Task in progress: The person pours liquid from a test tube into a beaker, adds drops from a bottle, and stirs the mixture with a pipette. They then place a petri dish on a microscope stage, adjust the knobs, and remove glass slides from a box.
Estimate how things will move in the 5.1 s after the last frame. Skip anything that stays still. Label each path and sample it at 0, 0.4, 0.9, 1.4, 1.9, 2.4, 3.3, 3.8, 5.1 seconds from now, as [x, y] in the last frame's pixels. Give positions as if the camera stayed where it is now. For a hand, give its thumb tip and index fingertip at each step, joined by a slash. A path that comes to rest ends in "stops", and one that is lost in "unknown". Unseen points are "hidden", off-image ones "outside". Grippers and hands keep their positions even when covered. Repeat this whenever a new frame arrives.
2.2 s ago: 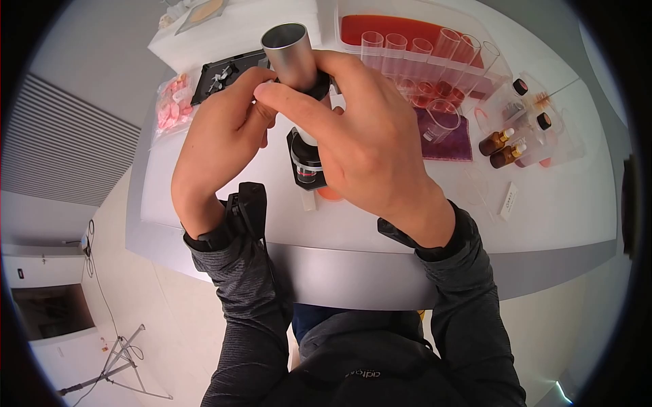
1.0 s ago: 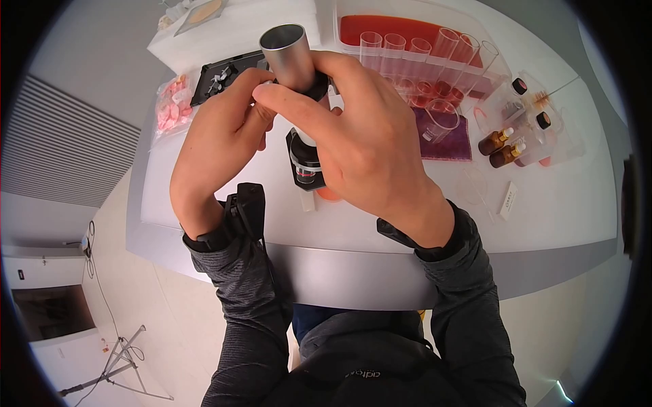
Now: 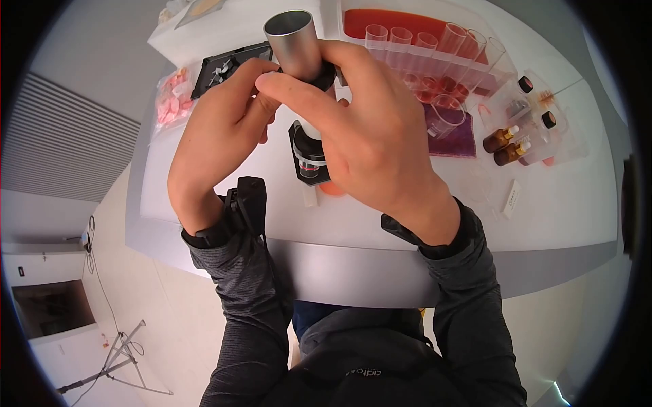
right hand: [322, 107]/[275, 81] [328, 103]/[273, 80] [331, 103]/[270, 79] [330, 104]/[272, 80] [330, 104]/[272, 80] [329, 104]/[272, 79] [328, 103]/[272, 79] [330, 102]/[270, 80] [309, 111]/[279, 84]

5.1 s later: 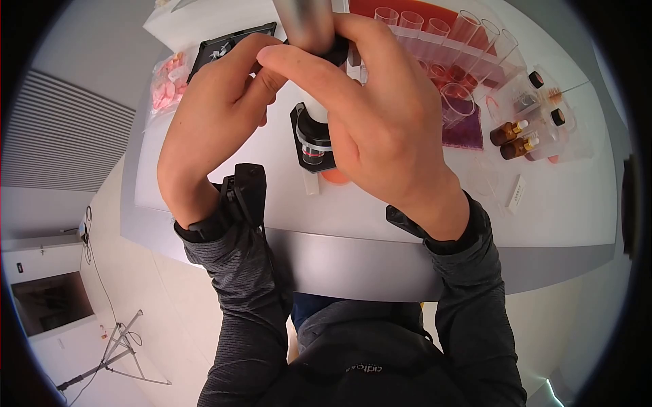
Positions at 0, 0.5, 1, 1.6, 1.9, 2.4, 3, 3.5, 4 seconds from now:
right hand: [316, 90]/[284, 55] [313, 88]/[283, 57] [307, 81]/[277, 46] [303, 81]/[268, 45] [304, 80]/[274, 47] [306, 81]/[274, 43] [308, 82]/[270, 42] [306, 84]/[267, 50] [308, 81]/[276, 53]

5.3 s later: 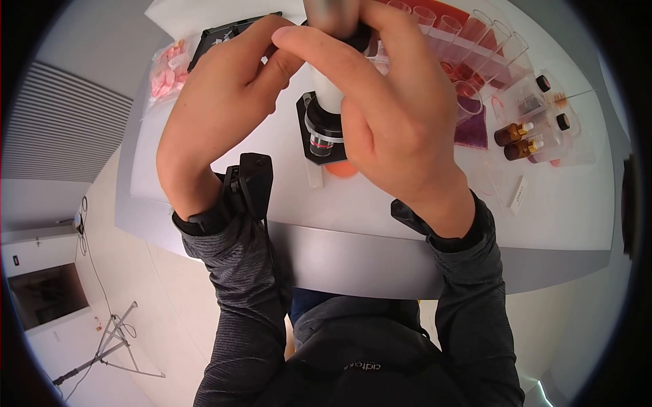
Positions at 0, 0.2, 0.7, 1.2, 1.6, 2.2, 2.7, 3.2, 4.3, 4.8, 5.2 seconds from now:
left hand: [301, 51]/[291, 56] [300, 51]/[291, 55] [296, 51]/[292, 58] [297, 48]/[287, 61] [293, 50]/[289, 47] [283, 49]/[282, 45] [296, 34]/[282, 57] [295, 52]/[279, 43] [301, 63]/[283, 43] stops
right hand: [325, 69]/[290, 30] [326, 69]/[291, 27] [334, 77]/[299, 41] [352, 77]/[296, 35] [340, 81]/[305, 41] [345, 86]/[300, 26] [420, 49]/outside [371, 111]/[358, 14] [363, 140]/[358, 9] [380, 94]/[362, 33] [371, 130]/[360, 56]

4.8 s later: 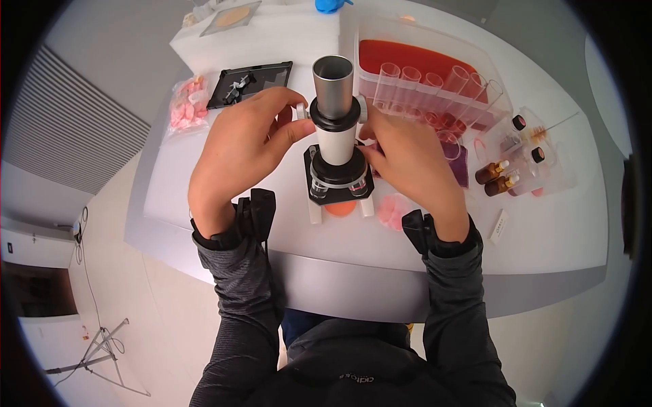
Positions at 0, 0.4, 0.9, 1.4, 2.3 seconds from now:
right hand: [369, 149]/[358, 99] [359, 181]/[355, 120] [355, 187]/[347, 121] [382, 128]/[377, 94] [374, 145]/[321, 122]

